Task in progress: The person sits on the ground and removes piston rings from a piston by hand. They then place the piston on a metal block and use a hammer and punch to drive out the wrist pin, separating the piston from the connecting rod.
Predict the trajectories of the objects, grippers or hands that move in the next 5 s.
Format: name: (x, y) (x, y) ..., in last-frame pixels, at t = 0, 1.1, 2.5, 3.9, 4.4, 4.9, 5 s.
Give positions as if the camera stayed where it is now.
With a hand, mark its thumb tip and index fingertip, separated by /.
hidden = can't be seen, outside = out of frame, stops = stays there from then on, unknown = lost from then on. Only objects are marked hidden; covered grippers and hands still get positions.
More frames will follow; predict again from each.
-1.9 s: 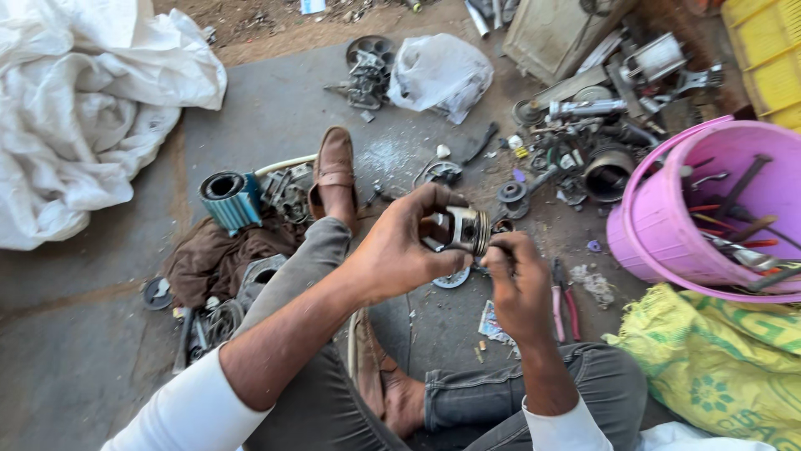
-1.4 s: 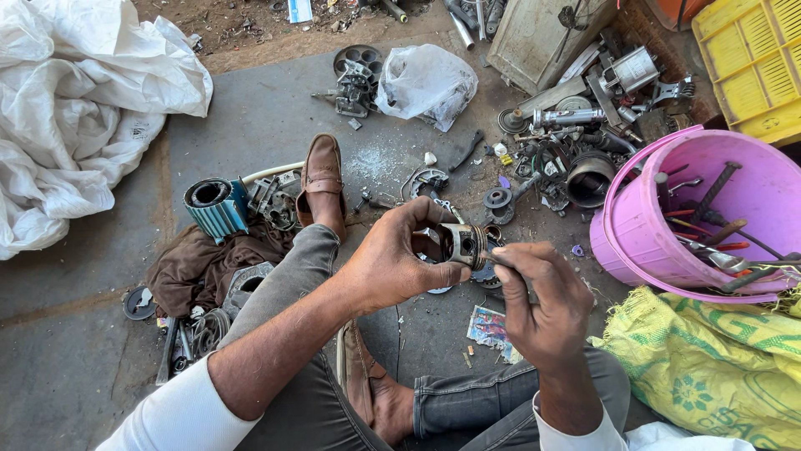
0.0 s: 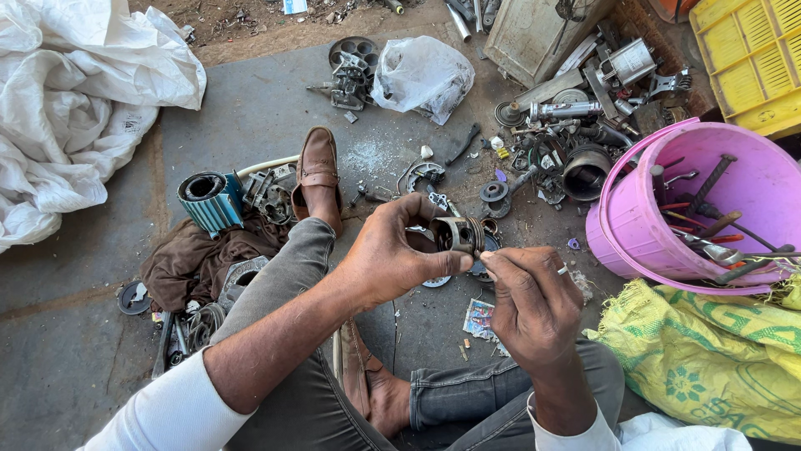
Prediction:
left hand: (466, 265)/(446, 226) (469, 253)/(453, 225) (468, 265)/(446, 213) (471, 269)/(451, 222) (466, 260)/(471, 212) stops
right hand: (490, 262)/(489, 252) (489, 265)/(485, 254) (489, 241)/(493, 228) (493, 252)/(493, 243) (487, 252)/(484, 236) stops

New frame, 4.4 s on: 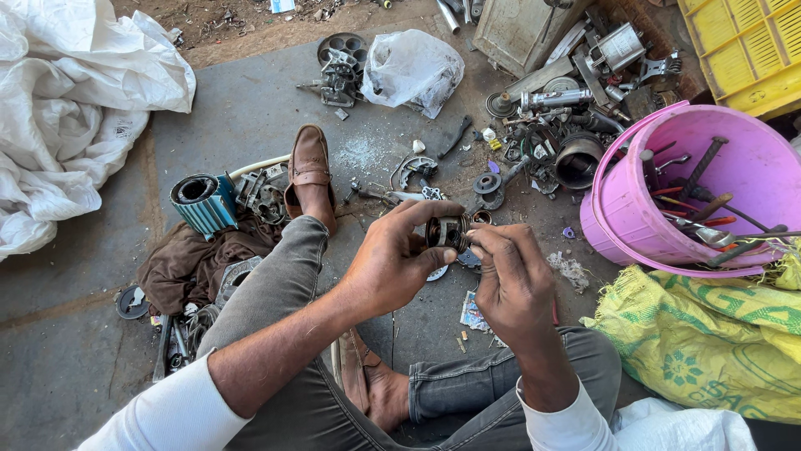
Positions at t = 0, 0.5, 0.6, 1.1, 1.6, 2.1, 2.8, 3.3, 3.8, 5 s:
metal piston: (446, 233) (442, 235) (440, 233) (439, 232) (435, 231) (432, 215) (428, 209) (426, 206) (429, 218) (394, 182)
small thin metal pick tool: hidden hidden hidden hidden hidden (494, 242) (468, 234) (473, 220) (480, 211) hidden
left hand: (457, 255)/(461, 207) (457, 260)/(457, 211) (454, 258)/(455, 209) (453, 264)/(454, 203) (448, 256)/(448, 204) (443, 237)/(438, 194) (439, 221)/(428, 189) (427, 208)/(423, 187) (427, 205)/(433, 203) (409, 203)/(382, 161)
right hand: (478, 247)/(474, 231) (475, 245)/(472, 235) (474, 247)/(471, 237) (472, 246)/(470, 234) (469, 245)/(465, 235) (481, 250)/(473, 244) (440, 238)/(454, 233) (446, 231)/(457, 227) (460, 224)/(471, 221) (410, 260)/(410, 261)

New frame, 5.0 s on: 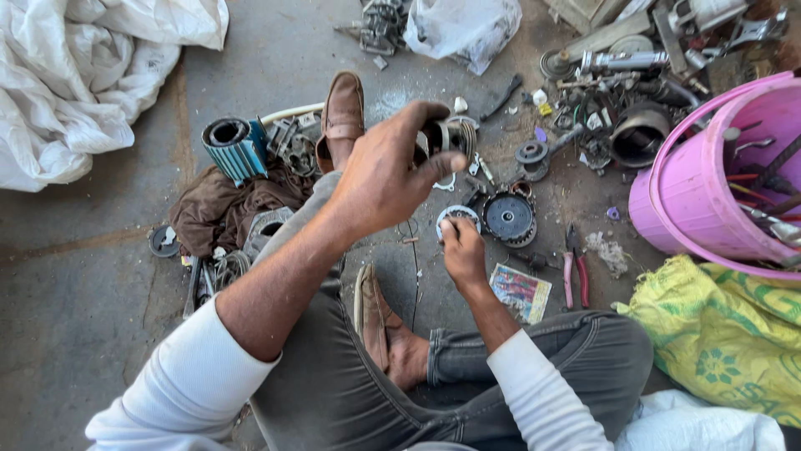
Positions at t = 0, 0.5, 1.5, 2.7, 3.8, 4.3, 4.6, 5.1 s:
metal piston: (451, 138) (485, 189) (505, 196) (507, 217) (516, 213) (505, 195) (453, 274) (455, 276)
left hand: (466, 163)/(438, 112) (477, 229)/(498, 153) (480, 226)/(514, 156) (499, 260)/(521, 177) (503, 197)/(516, 211) (479, 166)/(472, 153) (448, 126)/(447, 111) (426, 112)/(426, 113)
right hand: (444, 223)/(443, 224) (535, 210)/(515, 180) (534, 217)/(529, 180) (531, 231)/(494, 215) (516, 261)/(581, 186) (498, 226)/(531, 192) (449, 286)/(459, 263) (448, 275)/(457, 256)

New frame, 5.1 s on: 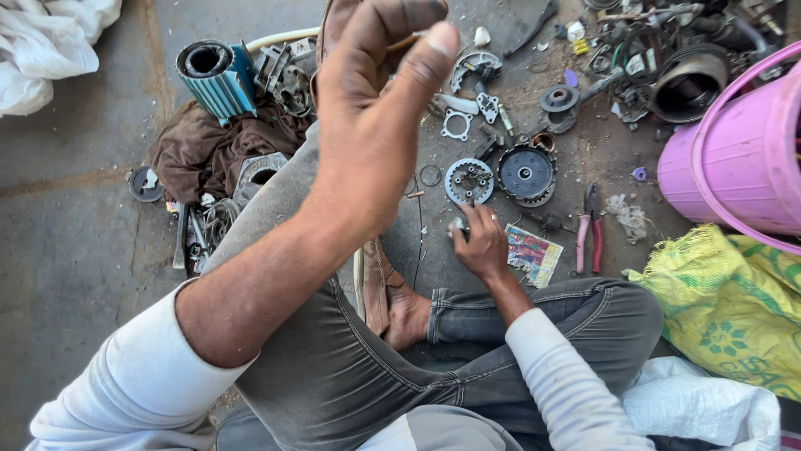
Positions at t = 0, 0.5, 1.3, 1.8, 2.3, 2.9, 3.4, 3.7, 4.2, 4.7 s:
small thin metal pick tool: hidden (439, 158) (412, 173) (401, 181) (388, 190) (460, 164) (489, 255) (506, 260) hidden hidden
thin dark piston ring: (431, 175) (431, 175) (431, 175) (396, 167) (362, 158) (445, 153) (478, 269) (497, 349) hidden hidden
left hand: (444, 45)/(443, 44) (313, 2)/(324, 15) (254, 64)/(277, 58) (255, 60)/(276, 62) (254, 65)/(274, 69) (256, 49)/(275, 53) (250, 5)/(267, 1) outside (285, 68)/(281, 62) (189, 83)/(222, 69)
right hand: (452, 228)/(462, 209) (442, 169)/(443, 168) (415, 186)/(416, 188) (365, 206)/(364, 204) (392, 197)/(392, 189) (451, 170)/(459, 160) (479, 260)/(476, 249) (506, 271)/(496, 257) (635, 344)/(612, 311) (534, 117)/(537, 92)

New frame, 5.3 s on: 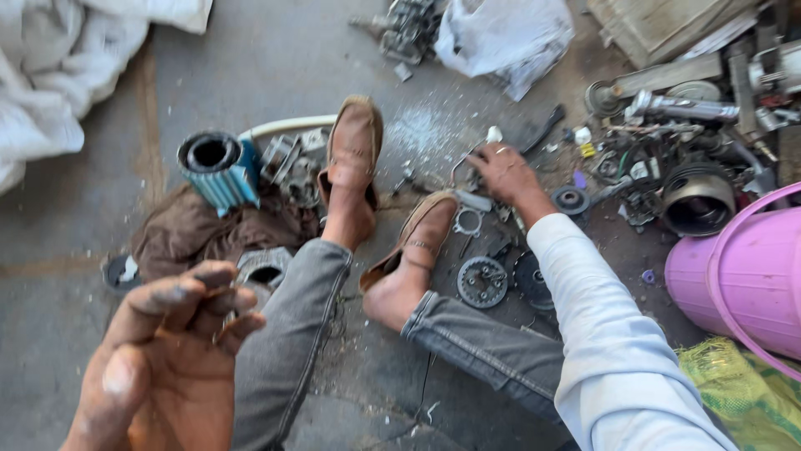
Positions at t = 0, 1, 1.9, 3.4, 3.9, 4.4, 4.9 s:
curved metal brake shoe: hidden (649, 206) (776, 425) outside outside (399, 447) (402, 450)
left hand: (125, 351)/(186, 288) (193, 316)/(196, 297) outside outside outside outside outside
right hand: (487, 181)/(470, 160) (628, 240)/(668, 206) outside outside (451, 422)/(432, 405) (461, 439)/(439, 393) (468, 438)/(443, 396)

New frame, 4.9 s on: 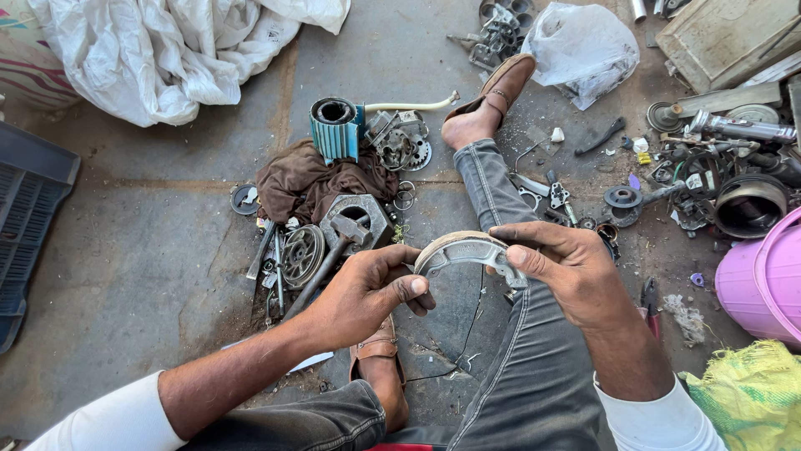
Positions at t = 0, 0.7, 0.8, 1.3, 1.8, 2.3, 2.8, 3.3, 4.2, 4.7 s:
curved metal brake shoe: (468, 249) (466, 247) (465, 247) (457, 243) (453, 232) (423, 270) (421, 260) (470, 262) (684, 390) outside
left hand: (426, 284)/(436, 270) (424, 283)/(434, 269) (423, 281)/(434, 268) (415, 267)/(428, 279) (403, 266)/(417, 228) (403, 261)/(416, 259) (417, 286)/(418, 244) (418, 292)/(425, 232) (382, 285)/(383, 262) unknown
right hand: (514, 253)/(499, 234) (512, 251)/(498, 232) (513, 250)/(497, 232) (484, 284)/(482, 236) (480, 266)/(509, 217) (475, 269)/(445, 274) (467, 269)/(436, 281) (490, 301)/(486, 270) (724, 440)/(710, 399) outside

